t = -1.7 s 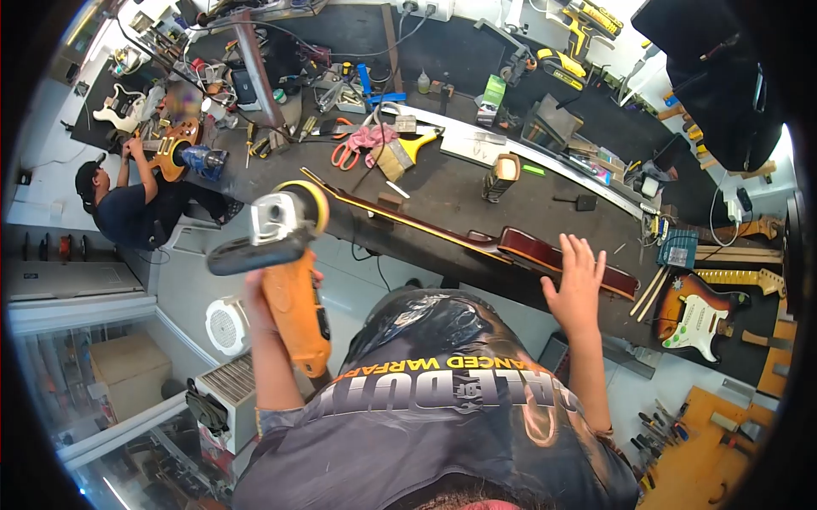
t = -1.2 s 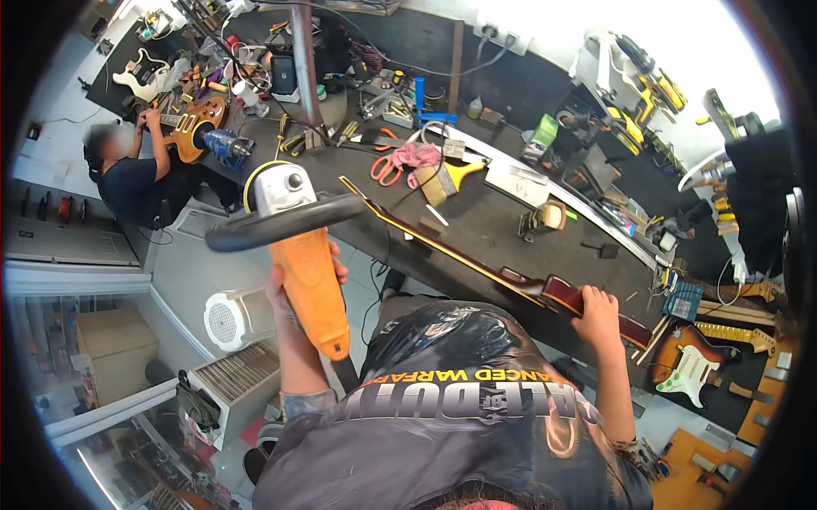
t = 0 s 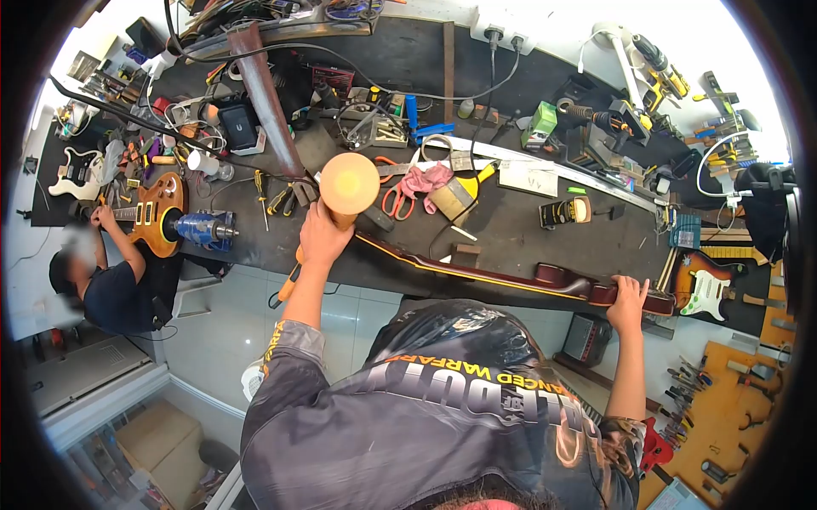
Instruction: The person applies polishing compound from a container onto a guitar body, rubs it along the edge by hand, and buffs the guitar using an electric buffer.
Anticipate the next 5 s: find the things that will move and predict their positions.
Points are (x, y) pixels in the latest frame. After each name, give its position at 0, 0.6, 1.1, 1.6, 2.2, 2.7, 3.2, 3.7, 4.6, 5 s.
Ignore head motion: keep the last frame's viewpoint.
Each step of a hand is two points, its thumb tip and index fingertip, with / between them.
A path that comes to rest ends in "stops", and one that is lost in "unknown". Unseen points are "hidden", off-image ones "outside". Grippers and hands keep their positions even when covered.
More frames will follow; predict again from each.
orange electric buffer: (334, 210) (346, 232) stops
polishing compound bar in black and yellow box: (564, 212) (564, 212) (573, 209) (482, 271) (428, 364) (397, 303) (349, 195) (327, 294) (345, 210) (347, 210)
dark red electric guitar: (555, 283) (577, 284) (598, 284) (590, 289) (586, 289) (588, 289) (585, 284) (586, 284) (572, 282) (573, 281)
left hand: (351, 225)/(325, 198) (441, 238)/(435, 225) (586, 229)/(577, 196) (464, 250)/(486, 238) (436, 355)/(422, 353) (429, 326)/(380, 313) (376, 219)/(332, 191) (352, 294)/(313, 273) (354, 236)/(329, 203) (353, 236)/(330, 202)
right hand: (620, 302)/(616, 279) (615, 298)/(616, 280) (614, 290)/(618, 274) (611, 300)/(612, 274) (613, 297)/(613, 272) (600, 301)/(610, 272) stops

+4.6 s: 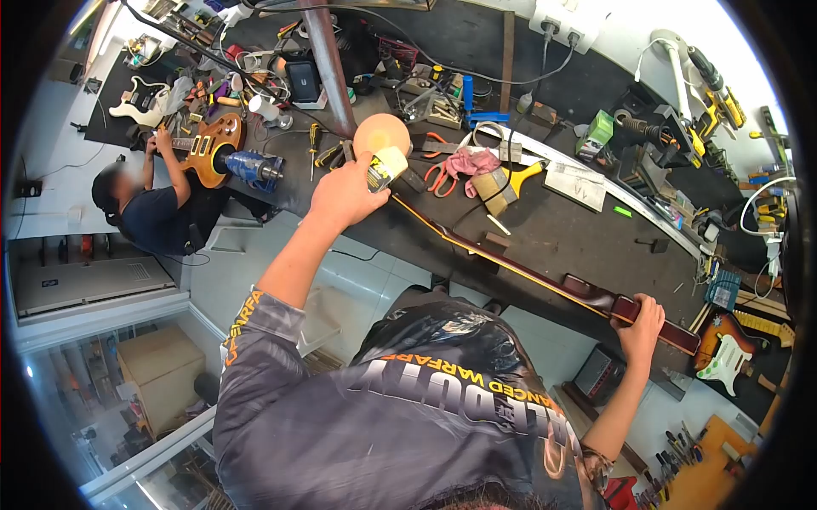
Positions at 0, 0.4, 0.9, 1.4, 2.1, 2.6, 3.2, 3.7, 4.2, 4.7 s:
polishing compound bar in black and yellow box: (382, 170) (384, 170) (382, 171) (360, 199) (382, 172) (372, 155) (382, 159) (382, 162) (376, 169) (347, 213)
left hand: (383, 194)/(367, 159) (383, 195)/(368, 159) (380, 197)/(367, 158) (378, 201)/(357, 171) (381, 196)/(366, 158) (370, 182)/(355, 146) (381, 182)/(367, 146) (383, 187)/(368, 150) (379, 193)/(361, 157) (356, 216)/(360, 174)

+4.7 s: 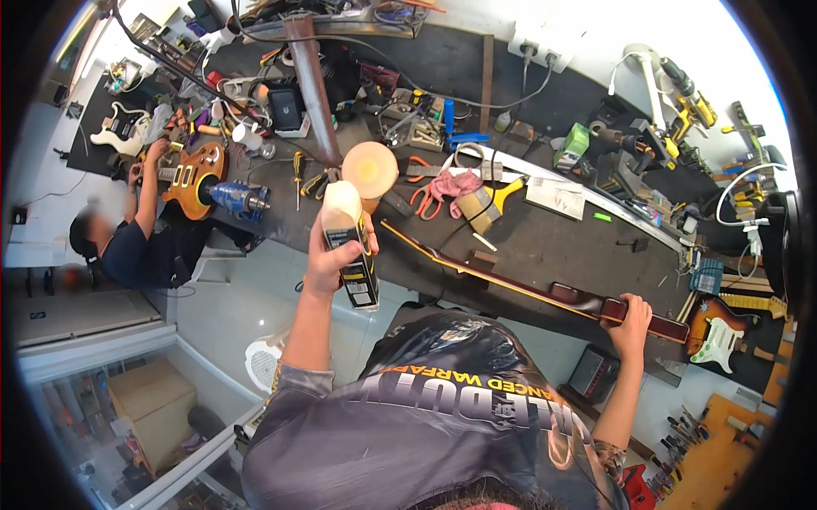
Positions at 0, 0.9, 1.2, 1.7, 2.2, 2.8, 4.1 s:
polishing compound bar in black and yellow box: (350, 245) (602, 247) (620, 241) stops
dark red electric guitar: (587, 303) (614, 312) (628, 319) (636, 321) (619, 317) (640, 322) (628, 319)
left hand: (358, 247)/(357, 205) (614, 267)/(623, 232) (628, 260)/(634, 229) (622, 247)/(630, 216) (717, 437)/(732, 452) (639, 334)/(652, 317) (600, 319)/(599, 298)
right hand: (607, 324)/(624, 299) (637, 334)/(653, 311) (647, 337)/(661, 317) (649, 336)/(664, 318) (658, 331)/(670, 316) (654, 328)/(662, 314) (650, 313)/(643, 289)

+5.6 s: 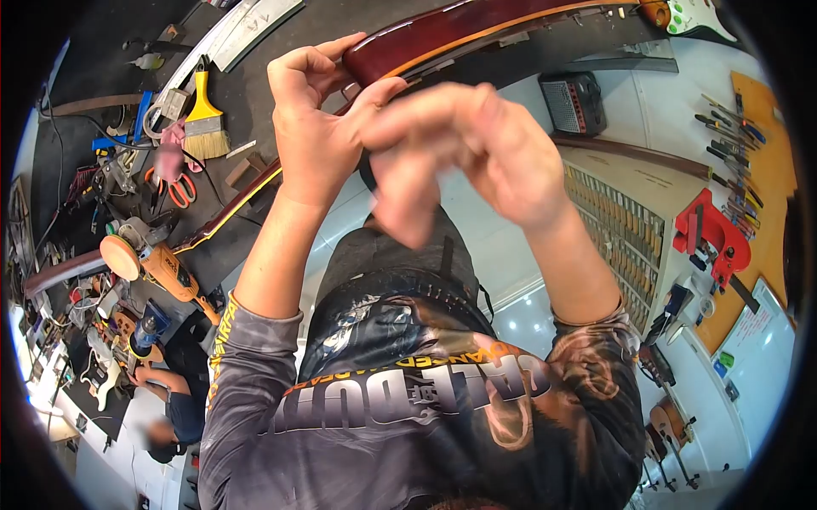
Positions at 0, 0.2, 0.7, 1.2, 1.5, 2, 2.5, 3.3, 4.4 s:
orange electric buffer: (156, 264) (156, 264) (156, 264) (156, 264) (156, 264) (156, 264) (156, 264) (159, 258) (111, 364)
dark red electric guitar: (402, 48) (399, 48) (401, 51) (405, 51) (405, 51) (402, 43) (409, 53) (463, 70) (417, 57)
left hand: (398, 83)/(324, 57) (390, 80)/(327, 56) (400, 92)/(325, 65) (395, 88)/(330, 64) (398, 87)/(330, 59) (395, 81)/(336, 53) (136, 295)/(134, 293) (152, 247)/(177, 240) (99, 385)/(116, 343)
right hand: (458, 96)/(375, 105) (480, 53)/(468, 1) (428, 69)/(425, 19) (490, 20)/outside outside outside outside outside outside

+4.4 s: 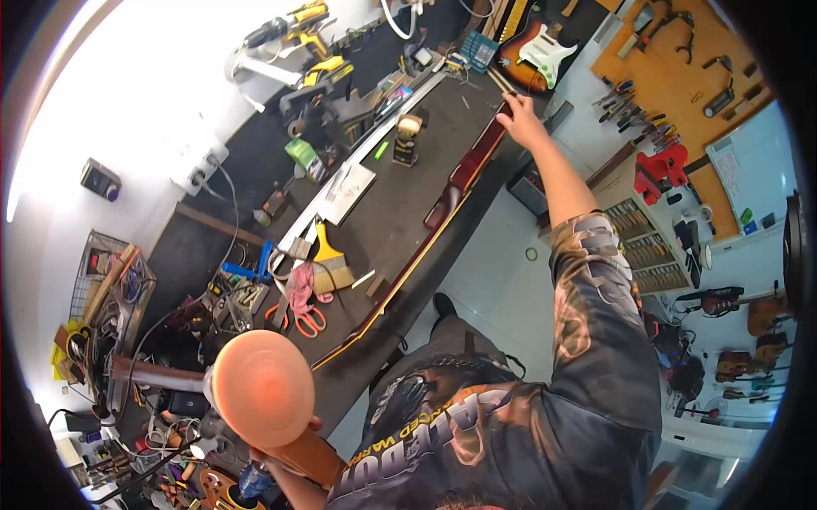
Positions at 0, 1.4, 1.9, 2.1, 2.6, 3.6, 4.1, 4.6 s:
orange electric buffer: (283, 421) (464, 152) (488, 140) (491, 142) (486, 143) (457, 135) (495, 154) (522, 231)
dark red electric guitar: (460, 185) (511, 129) (516, 127) (512, 124) (515, 134) (506, 139) (498, 136) (483, 158)
left hand: (252, 451)/(288, 404) (478, 151)/(443, 165) (512, 147)/(456, 138) (515, 150)/(459, 137) (508, 152)/(456, 137) (486, 139)/(420, 134) (502, 136)/(481, 159) (538, 235)/(501, 246)
right hand: (496, 115)/(504, 93) (517, 98)/(517, 100) (523, 95)/(521, 99) (522, 93)/(520, 98) (523, 93)/(520, 100) (517, 98)/(516, 98) (519, 125)/(514, 102) (512, 134)/(493, 119)

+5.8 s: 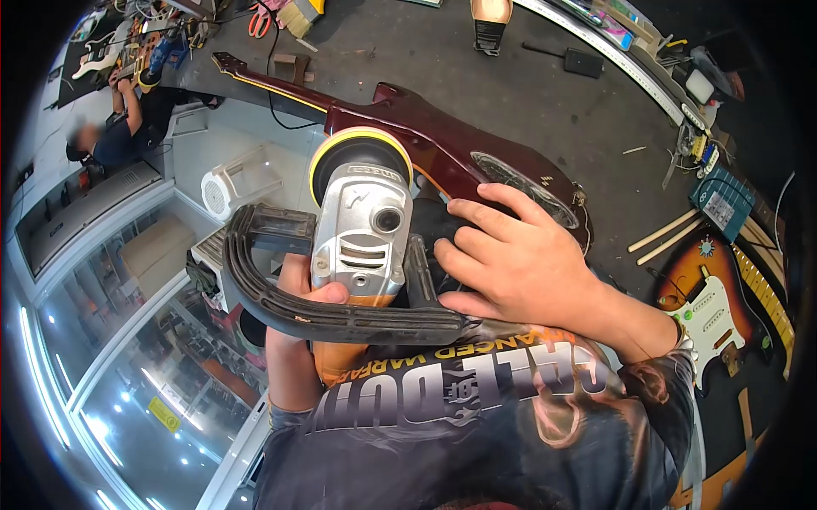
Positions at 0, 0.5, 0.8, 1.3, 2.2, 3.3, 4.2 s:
orange electric buffer: (357, 255) (362, 247) (362, 246) (364, 239) (361, 229) stops
dark red electric guitar: (434, 138) (438, 142) (438, 143) (444, 146) stops
left hand: (339, 288)/(343, 221) (334, 285)/(334, 225) (330, 281)/(330, 217) (336, 273)/(335, 214) (320, 253)/(331, 206) stops
right hand: (444, 300)/(457, 255) (443, 301)/(455, 253) (440, 299)/(455, 248) (445, 301)/(464, 252) (459, 260)/(461, 244) (463, 255)/(469, 241) (464, 250)/(472, 238)

